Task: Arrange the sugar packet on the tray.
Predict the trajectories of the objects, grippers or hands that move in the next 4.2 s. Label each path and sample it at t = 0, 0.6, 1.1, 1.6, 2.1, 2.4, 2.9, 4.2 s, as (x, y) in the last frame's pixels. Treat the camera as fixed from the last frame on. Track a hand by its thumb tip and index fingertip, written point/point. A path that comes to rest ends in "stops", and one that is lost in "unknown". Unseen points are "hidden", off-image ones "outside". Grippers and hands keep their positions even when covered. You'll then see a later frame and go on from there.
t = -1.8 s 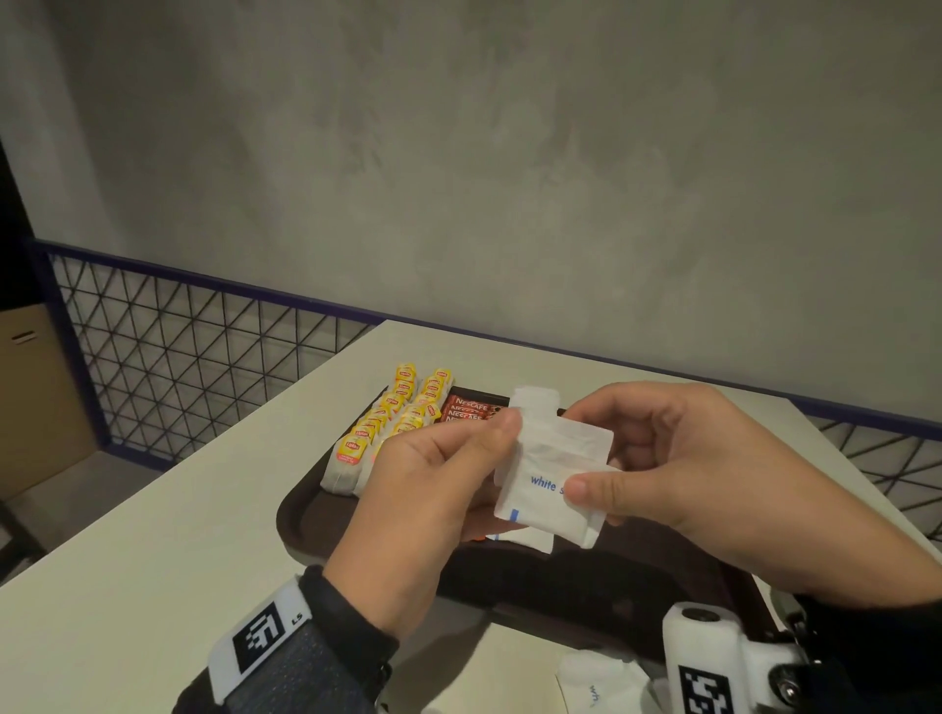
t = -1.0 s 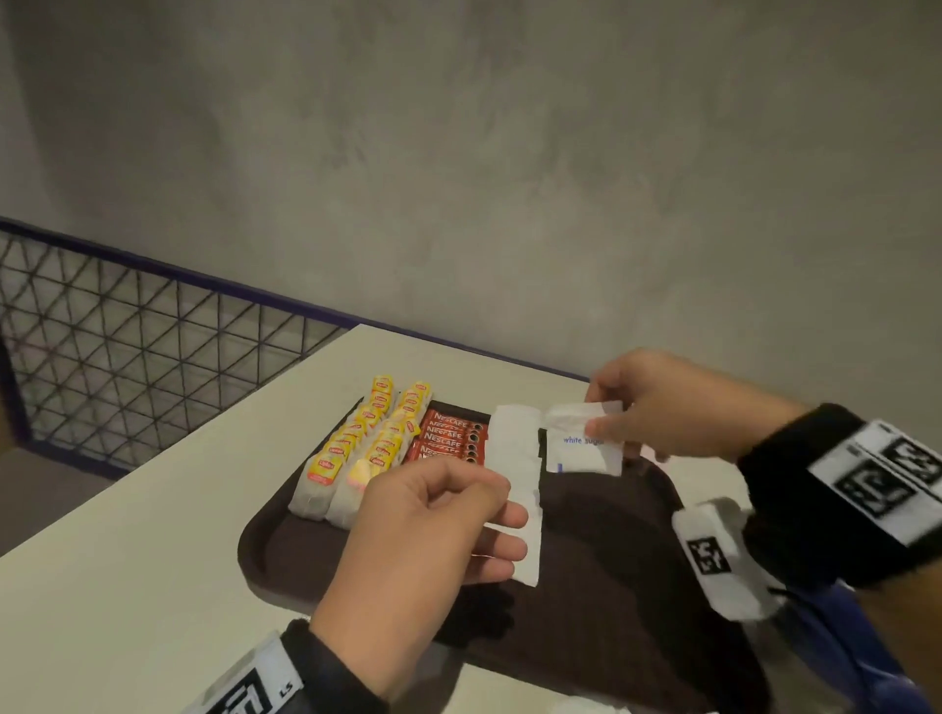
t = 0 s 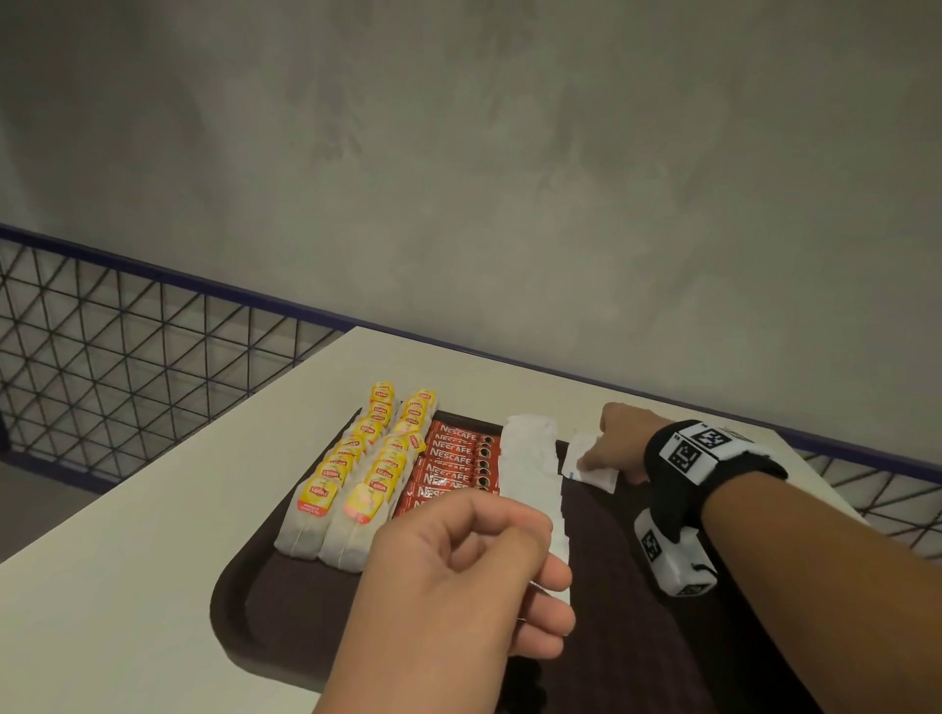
bunch of white sugar packets: outside outside outside outside outside outside outside (696, 688)
left hand: (549, 530)/(575, 545) (546, 527)/(568, 550) (540, 504)/(556, 532) (579, 531)/(601, 557) (550, 517)/(570, 527) (546, 509)/(569, 524) (556, 527)/(568, 531) outside/(740, 608)
right hand: (581, 464)/(604, 435) (565, 467)/(590, 417) (638, 619)/(643, 571) unknown

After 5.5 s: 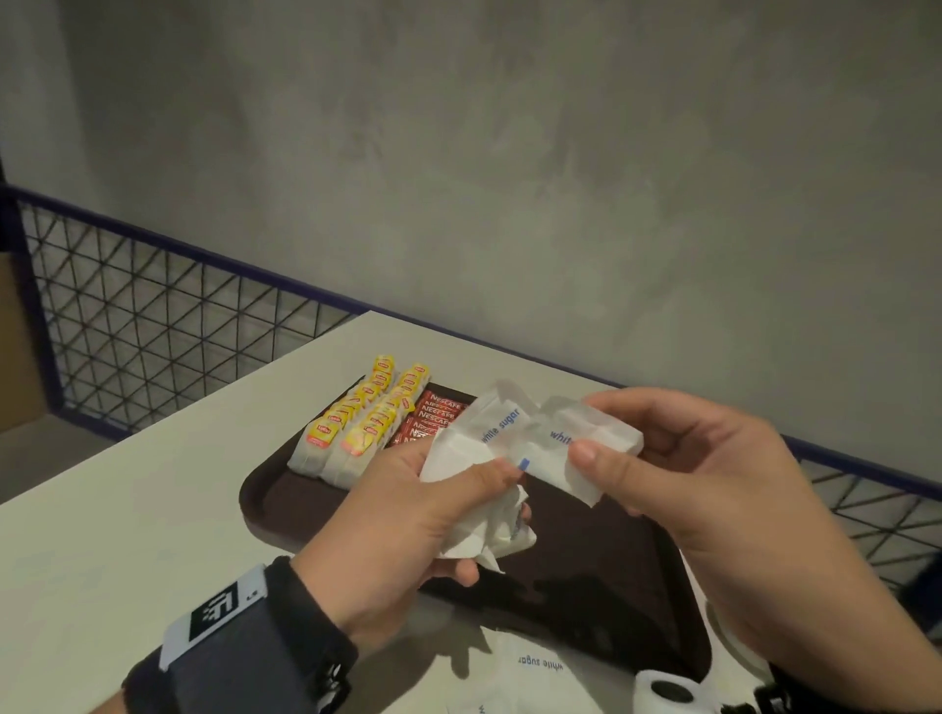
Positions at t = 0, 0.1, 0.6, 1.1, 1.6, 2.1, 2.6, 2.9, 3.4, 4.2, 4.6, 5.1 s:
bunch of white sugar packets: (478, 493) (489, 507) (479, 495) (474, 497) (478, 499) (467, 491) (477, 494) (461, 484) (419, 443) (431, 455) (431, 460) (434, 463)
white sugar packet: (578, 446) (567, 460) (604, 429) (577, 473) (579, 469) (543, 450) (541, 435) (575, 418) (566, 423) (548, 439) stops
left hand: (518, 474)/(522, 456) (533, 492)/(541, 475) (515, 466)/(521, 454) (520, 473)/(525, 454) (523, 481)/(523, 457) (508, 461)/(508, 456) (511, 457)/(515, 454) (490, 443)/(497, 437) (442, 400)/(450, 399) (456, 408)/(463, 409) (462, 418)/(468, 415) (465, 422)/(471, 418)
right hand: (573, 463)/(564, 425) (558, 470)/(551, 422) (599, 435)/(578, 455) (554, 477)/(545, 484) (558, 479)/(546, 472) (555, 491)/(546, 478) (571, 443)/(559, 446) (607, 430)/(592, 437) (587, 436)/(589, 425) (552, 453)/(568, 447) (557, 458)/(576, 436) (552, 455)/(568, 421)

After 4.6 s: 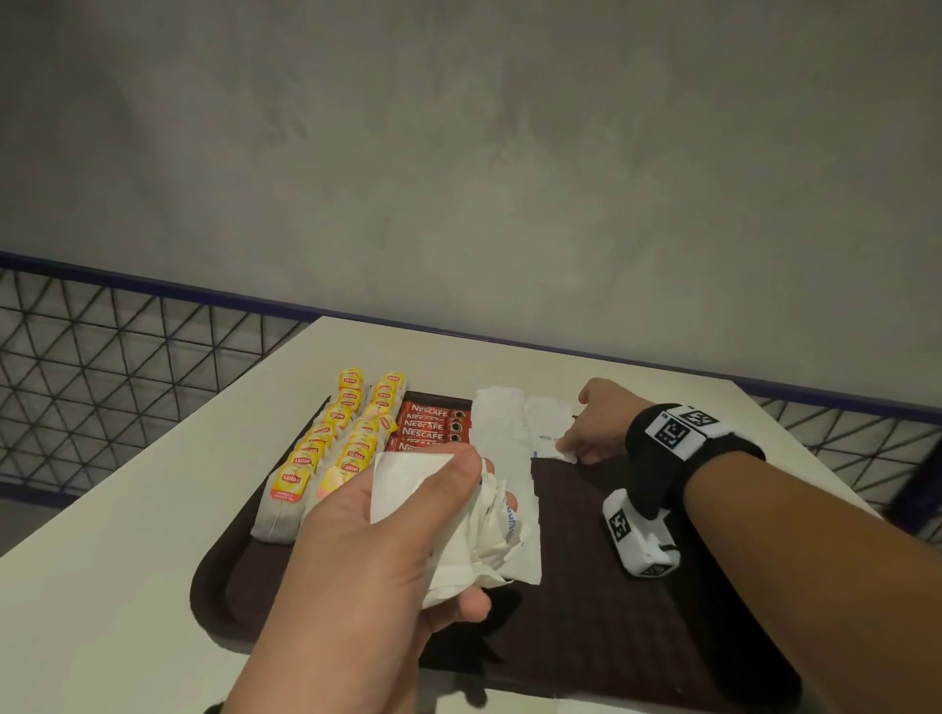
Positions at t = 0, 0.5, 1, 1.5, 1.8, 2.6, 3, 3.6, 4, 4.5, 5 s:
bunch of white sugar packets: (449, 523) (453, 525) (468, 516) (570, 599) (552, 595) (538, 604) (552, 601) (589, 605) (603, 649) (585, 642) (613, 680)
white sugar packet: hidden hidden hidden (606, 567) (610, 593) (610, 636) (648, 567) (724, 509) (643, 569) (624, 575) (643, 576)
left hand: (484, 462)/(482, 447) (490, 467)/(487, 449) (474, 516)/(499, 481) (640, 621)/(615, 541) (586, 562)/(609, 550) (612, 578)/(588, 559) (541, 576)/(579, 549) (583, 582)/(628, 505) (647, 591)/(673, 619) (601, 588)/(602, 607) (628, 591)/(631, 666)
right hand: (566, 454)/(580, 425) (560, 452)/(570, 410) (580, 394)/(580, 379) (681, 607)/(623, 557) (655, 590)/(633, 591) (665, 636)/(611, 558) (690, 558)/(671, 557) (765, 533)/(769, 536) (655, 636)/(680, 632) (720, 570)/(720, 503) (690, 580)/(658, 564)

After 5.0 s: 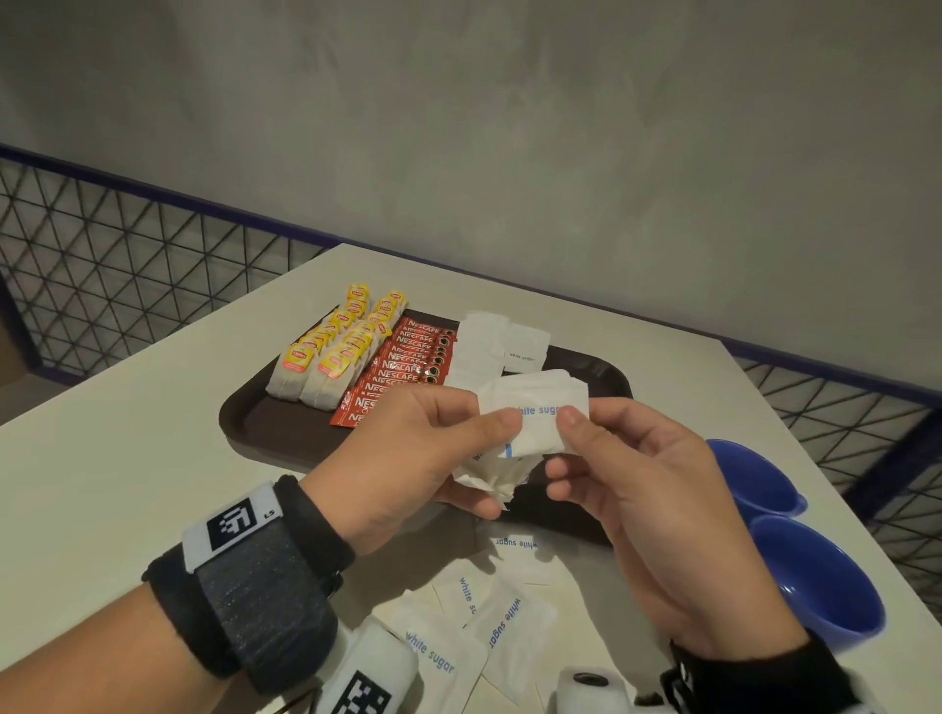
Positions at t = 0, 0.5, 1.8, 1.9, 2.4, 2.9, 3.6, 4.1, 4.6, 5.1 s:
bunch of white sugar packets: (495, 468) (492, 471) (447, 378) (451, 387) (453, 392) (454, 393) (471, 435) (473, 422) (477, 422) (487, 437)
white sugar packet: (534, 414) (536, 422) (542, 363) (542, 365) (527, 370) stops
white sugar packet: hidden hidden hidden hidden hidden hidden (511, 429) (619, 425) (605, 459) (584, 466)
left hand: (518, 419)/(507, 458) (515, 434)/(523, 445) (461, 353)/(478, 357) (469, 358)/(486, 364) (471, 368)/(488, 375) (442, 403)/(472, 372) (481, 450)/(485, 377) (485, 431)/(486, 364) (494, 414)/(494, 361) (522, 413)/(519, 402)
right hand: (567, 420)/(551, 412) (558, 423)/(542, 413) (552, 375)/(559, 372) (552, 381)/(557, 373) (521, 385)/(539, 377) (516, 375)/(542, 364) (517, 434)/(515, 434) (632, 419)/(595, 403) (591, 442)/(576, 424) (506, 459)/(518, 434)

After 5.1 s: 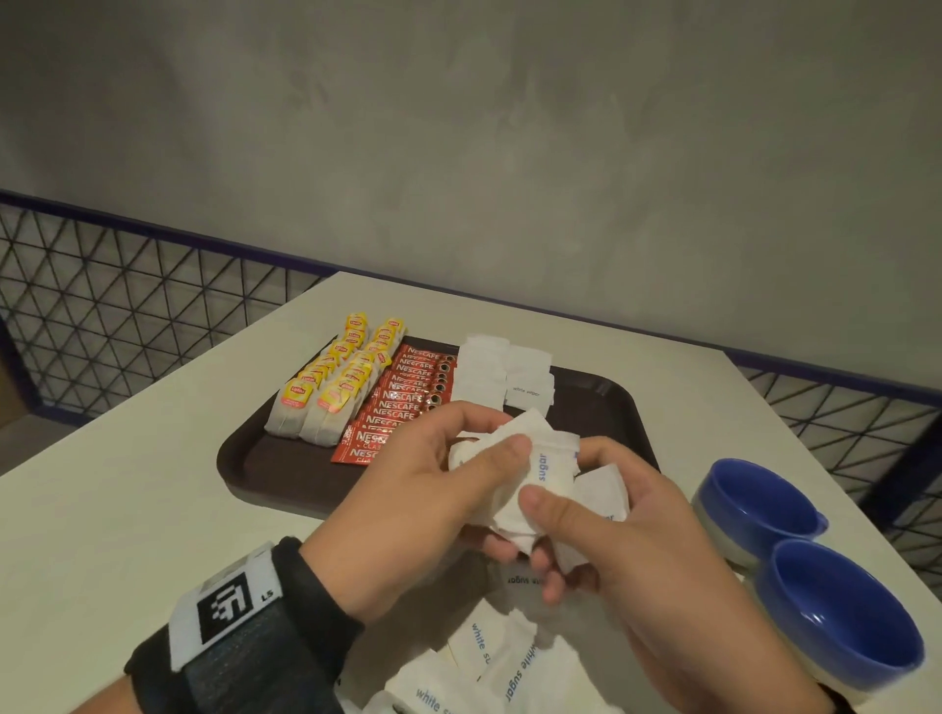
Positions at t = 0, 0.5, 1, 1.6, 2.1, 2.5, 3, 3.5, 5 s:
bunch of white sugar packets: (493, 474) (498, 457) (504, 462) (512, 516) (495, 493) (489, 483) (495, 476) (492, 481) (410, 389)
white sugar packet: (596, 504) (605, 503) (662, 487) (617, 514) (637, 504) (584, 460) (564, 451) (555, 459) (529, 403)
left hand: (528, 449)/(525, 436) (498, 448)/(509, 408) (488, 449)/(523, 448) (550, 488)/(545, 502) (524, 459)/(516, 465) (514, 446)/(508, 454) (522, 448)/(520, 450) (520, 442)/(518, 459) (405, 371)/(414, 364)
right hand: (514, 499)/(526, 472) (568, 464)/(559, 452) (647, 442)/(638, 449) (595, 446)/(568, 492) (673, 495)/(598, 419) (588, 470)/(589, 420) (571, 465)/(556, 435) (545, 471)/(532, 464) (537, 417)/(545, 399)

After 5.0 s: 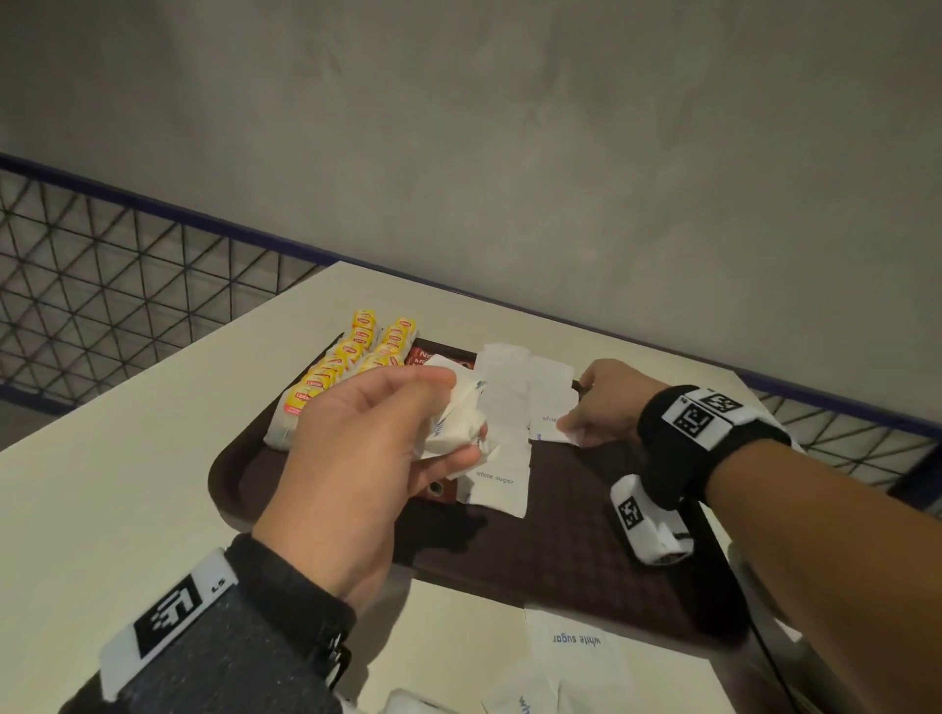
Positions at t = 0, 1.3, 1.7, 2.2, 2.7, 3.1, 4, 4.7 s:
bunch of white sugar packets: (453, 412) (512, 468) (551, 543) (559, 528) (561, 542) (562, 567) (538, 712) (527, 643)
white sugar packet: (555, 423) hidden (591, 438) stops
white sugar packet: hidden (517, 438) (615, 519) (729, 570) (700, 621) (724, 620) (686, 637) (625, 543)
left hand: (447, 390)/(461, 383) (518, 468)/(517, 405) (575, 541)/(570, 458) (583, 534)/(565, 446) (607, 557)/(581, 466) (575, 544)/(595, 523) (687, 595)/(644, 621) (611, 510)/(591, 559)
right hand: (563, 439)/(572, 419) (587, 432)/(555, 444) (613, 533)/(599, 527) (723, 541)/(682, 504) (641, 532)/(640, 534) (708, 559)/(677, 514) (710, 675)/(637, 569) (627, 555)/(601, 522)

